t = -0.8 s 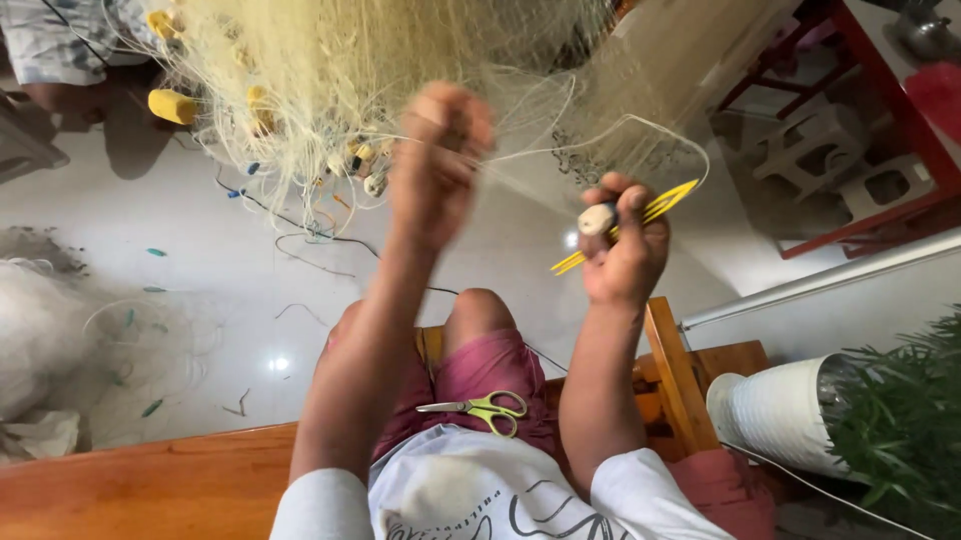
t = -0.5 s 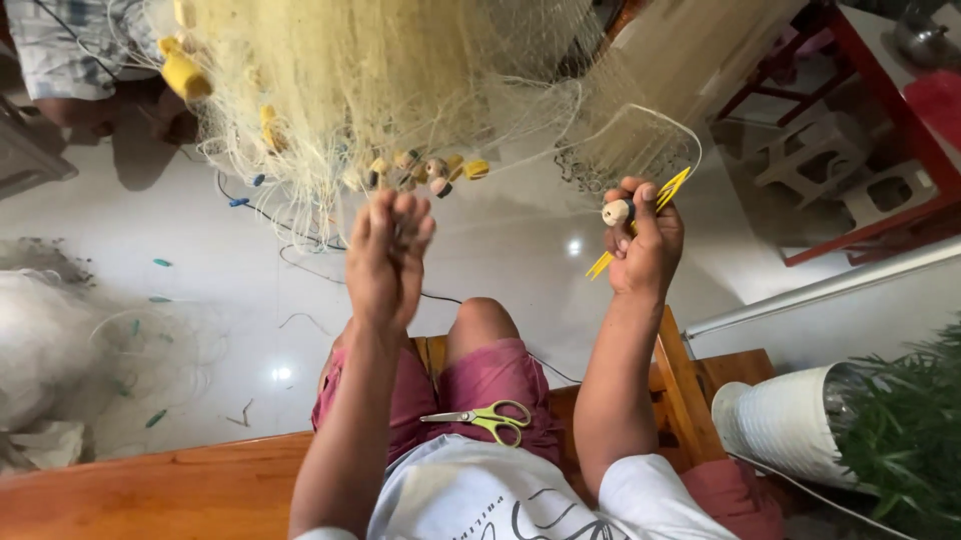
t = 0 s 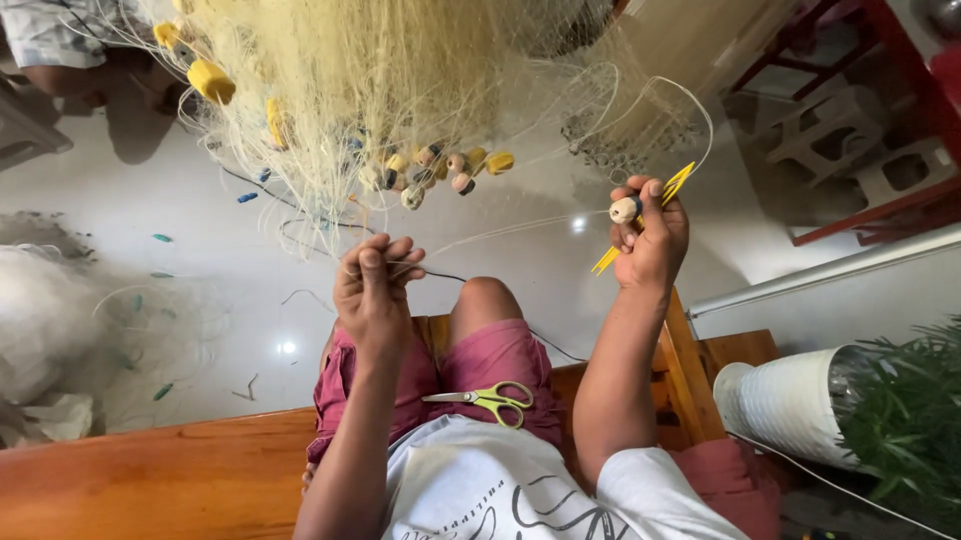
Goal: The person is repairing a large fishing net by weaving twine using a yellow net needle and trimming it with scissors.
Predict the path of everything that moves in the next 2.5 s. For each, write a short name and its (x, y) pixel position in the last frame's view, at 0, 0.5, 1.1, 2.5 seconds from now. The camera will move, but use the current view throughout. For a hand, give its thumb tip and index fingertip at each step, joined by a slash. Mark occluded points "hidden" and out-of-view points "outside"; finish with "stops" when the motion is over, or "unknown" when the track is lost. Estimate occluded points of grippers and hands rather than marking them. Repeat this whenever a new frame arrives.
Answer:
yellow net needle: (644, 218) (575, 255) (654, 206) (612, 237)
round beige and black float: (626, 210) (521, 172) stops
yellow cylindrical float: (210, 81) (299, 114) (286, 112) (506, 242)
white net twine: (503, 229) (447, 195) (529, 179) (458, 218)
left hand: (366, 256)/(380, 239) (557, 242)/(575, 226) (374, 100)/(390, 89) (578, 252)/(588, 234)
right hand: (654, 184)/(636, 183) (596, 249)/(562, 232) (666, 161)/(651, 149) (590, 230)/(558, 207)

